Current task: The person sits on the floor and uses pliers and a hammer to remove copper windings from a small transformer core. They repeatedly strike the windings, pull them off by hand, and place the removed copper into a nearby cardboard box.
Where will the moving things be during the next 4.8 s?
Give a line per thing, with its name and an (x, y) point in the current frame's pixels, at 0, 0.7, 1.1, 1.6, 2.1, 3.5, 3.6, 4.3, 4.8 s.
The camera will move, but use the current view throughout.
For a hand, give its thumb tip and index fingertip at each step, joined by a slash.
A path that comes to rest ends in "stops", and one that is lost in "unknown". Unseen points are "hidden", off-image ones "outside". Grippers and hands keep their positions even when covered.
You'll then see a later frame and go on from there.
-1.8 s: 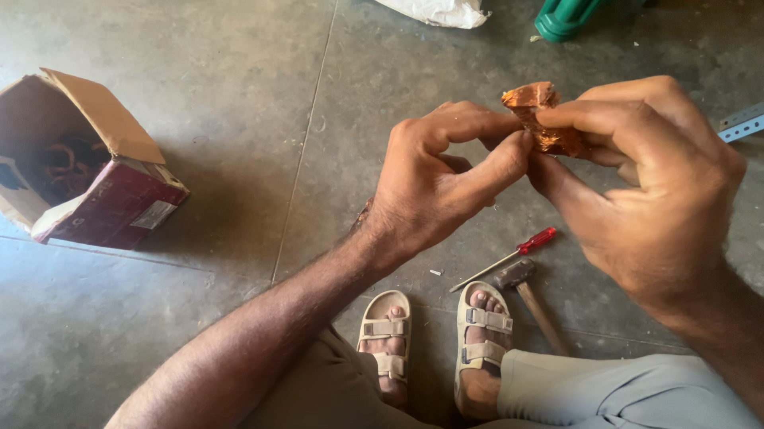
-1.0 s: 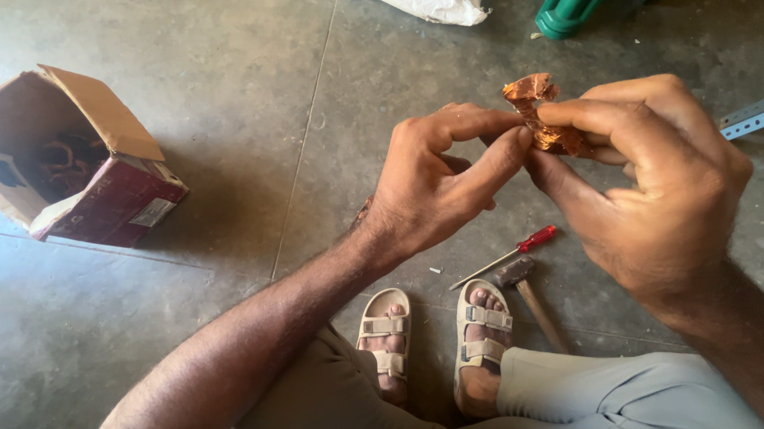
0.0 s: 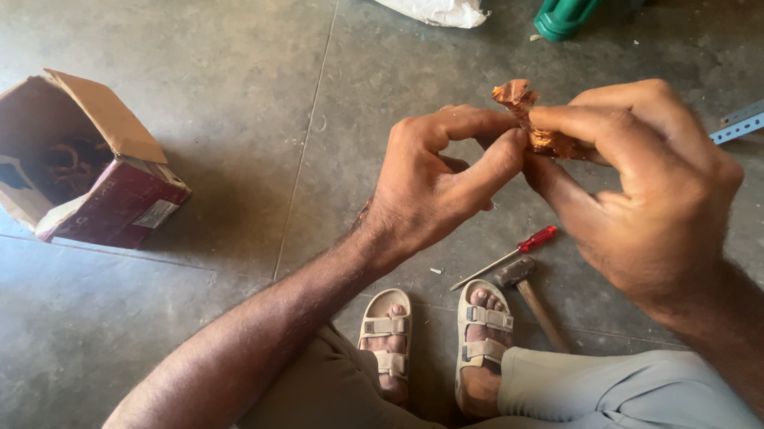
copper winding bundle: (531, 125) (531, 115) (550, 117) (542, 126) (542, 133) (530, 135) (530, 135) (515, 124) (525, 115)
left hand: (516, 144)/(526, 127) (516, 141)/(518, 126) (504, 144)/(530, 120) (514, 147)/(523, 135) (501, 147)/(518, 137) (485, 149)/(505, 137) (485, 148)/(507, 135) (480, 147)/(492, 124) (498, 143)/(509, 87)
right hand: (521, 156)/(539, 112) (523, 159)/(541, 109) (541, 151)/(570, 89) (545, 157)/(559, 103) (540, 159)/(552, 110) (537, 164)/(543, 112) (536, 165)/(541, 113) (516, 146)/(526, 106) (552, 123)/(560, 88)

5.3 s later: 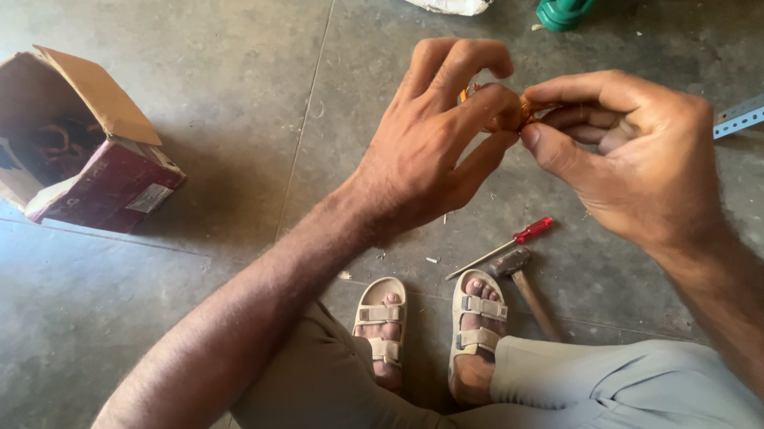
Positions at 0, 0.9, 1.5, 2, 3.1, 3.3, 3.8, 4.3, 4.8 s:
copper winding bundle: (521, 110) (534, 85) (511, 94) (512, 81) (532, 97) (522, 86) (527, 91) (534, 94) (520, 84)
left hand: (512, 136)/(505, 118) (504, 135)/(509, 109) (513, 140)/(522, 83) (517, 122)/(508, 61) (525, 141)/(522, 81) (518, 134)/(510, 67) (518, 134)/(514, 69) (527, 146)/(520, 81) (522, 133)/(510, 63)
right hand: (529, 137)/(535, 92) (552, 71)/(557, 55) (536, 99)/(560, 56) (538, 104)/(580, 43) (537, 92)/(580, 56) (539, 99)/(587, 56) (534, 98)/(576, 57) (541, 112)/(593, 81) (545, 101)/(595, 49)

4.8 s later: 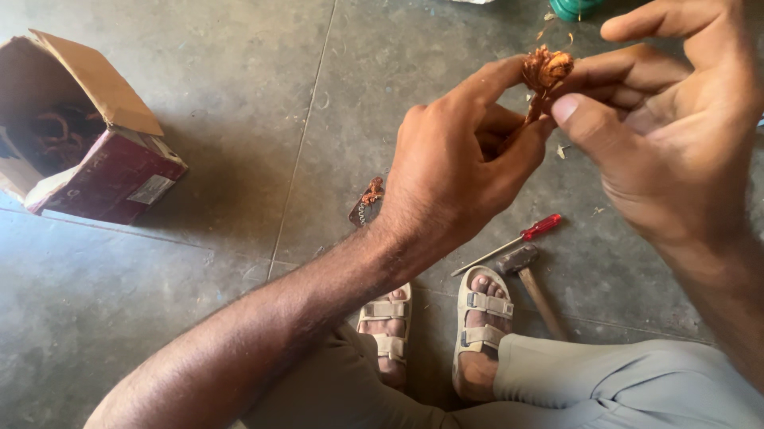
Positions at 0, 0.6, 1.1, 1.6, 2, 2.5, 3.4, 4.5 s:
copper winding bundle: (544, 79) (553, 89) (581, 88) (534, 83) (518, 88) (513, 82) (524, 99) (507, 101)
left hand: (545, 132)/(534, 56) (535, 139)/(536, 66) (567, 137)/(564, 67) (549, 127)/(560, 86) (542, 127)/(557, 111) (528, 114)/(551, 110) (493, 55)/(568, 75) (456, 53)/(536, 64)
right hand: (571, 98)/(629, 43) (571, 104)/(626, 64) (599, 50)/(653, 33) (583, 91)/(571, 75) (568, 111)/(572, 78) (548, 120)/(559, 83) (534, 126)/(572, 101) (511, 133)/(544, 98)

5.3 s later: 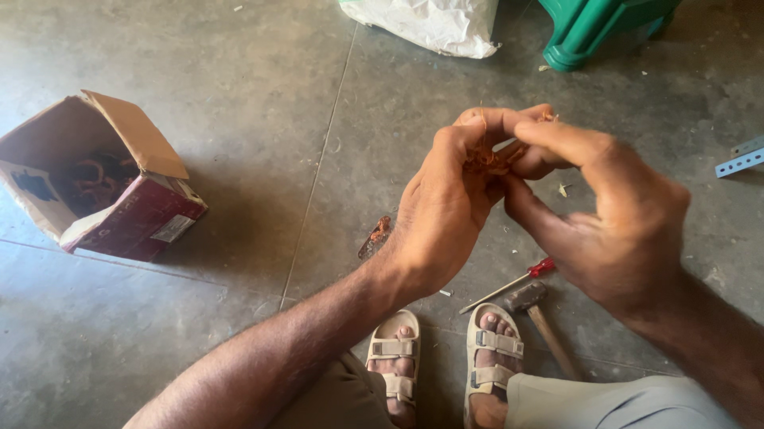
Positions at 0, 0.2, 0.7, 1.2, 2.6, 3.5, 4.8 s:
copper winding bundle: (499, 158) (502, 157) (490, 160) (493, 154) (513, 143) (516, 154) hidden
left hand: (460, 118)/(537, 121) (463, 119)/(539, 120) (463, 122)/(537, 130) (461, 120)/(535, 129) (475, 110)/(531, 111) (501, 132)/(542, 116) (522, 131)/(569, 112)
right hand: (501, 185)/(527, 130) (502, 186)/(526, 134) (501, 186)/(516, 154) (494, 194)/(513, 160) (508, 176)/(547, 132) (506, 168)/(527, 126) (506, 163)/(558, 128)

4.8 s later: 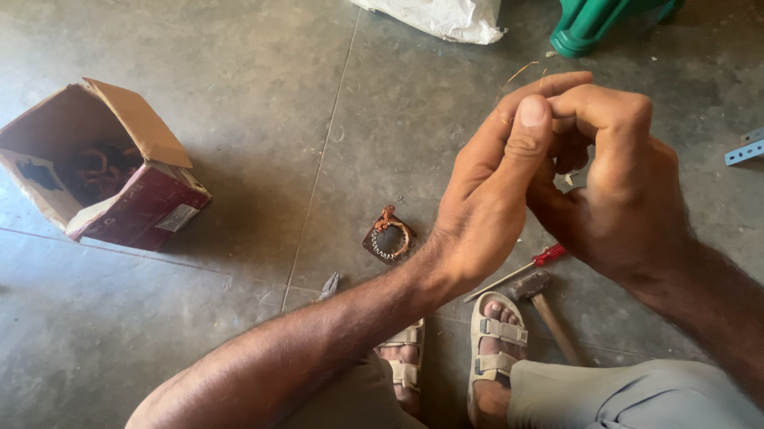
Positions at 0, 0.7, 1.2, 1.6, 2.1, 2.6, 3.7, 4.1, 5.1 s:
copper winding bundle: hidden (516, 108) (522, 113) (506, 112) (521, 114) (542, 118) (533, 137) (525, 136) (532, 118)
left hand: (530, 113)/(576, 96) (463, 83)/(522, 52) (470, 88)/(527, 63) (521, 114)/(550, 77) (480, 89)/(512, 81) (503, 104)/(482, 62) (515, 152)/(516, 130) (508, 150)/(505, 141) (527, 140)/(527, 128)
right hand: (513, 148)/(565, 111) (544, 149)/(590, 93) (514, 152)/(535, 135) (548, 126)/(564, 122) (556, 134)/(559, 109) (542, 131)/(556, 114) (529, 152)/(540, 130) (523, 153)/(533, 125) (553, 129)/(536, 119)

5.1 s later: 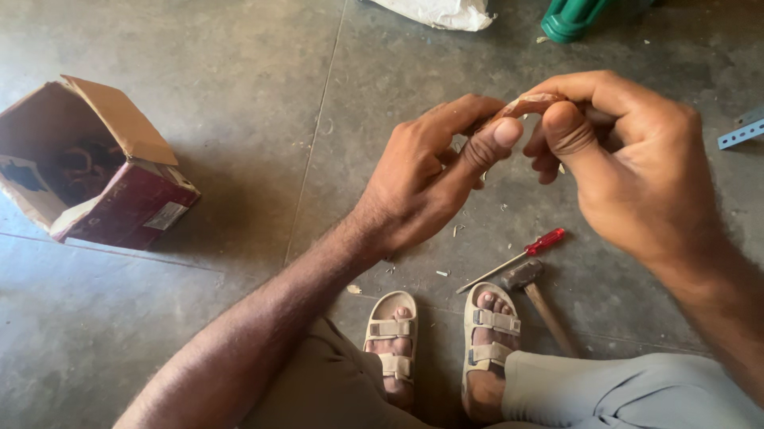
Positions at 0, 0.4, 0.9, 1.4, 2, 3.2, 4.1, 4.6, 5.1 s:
copper winding bundle: (521, 105) (517, 107) (157, 113) hidden hidden hidden hidden hidden hidden
square steel core with copper windings: (385, 236) (385, 236) (385, 236) (385, 236) (388, 224) (413, 221) (421, 249) stops
left hand: (515, 128)/(517, 115) (508, 119)/(506, 113) (150, 124)/(149, 125) (327, 234)/(323, 228) (385, 239)/(383, 202) (395, 272)/(394, 257) (426, 311)/(409, 240) (428, 306)/(413, 243) (430, 309)/(419, 242)

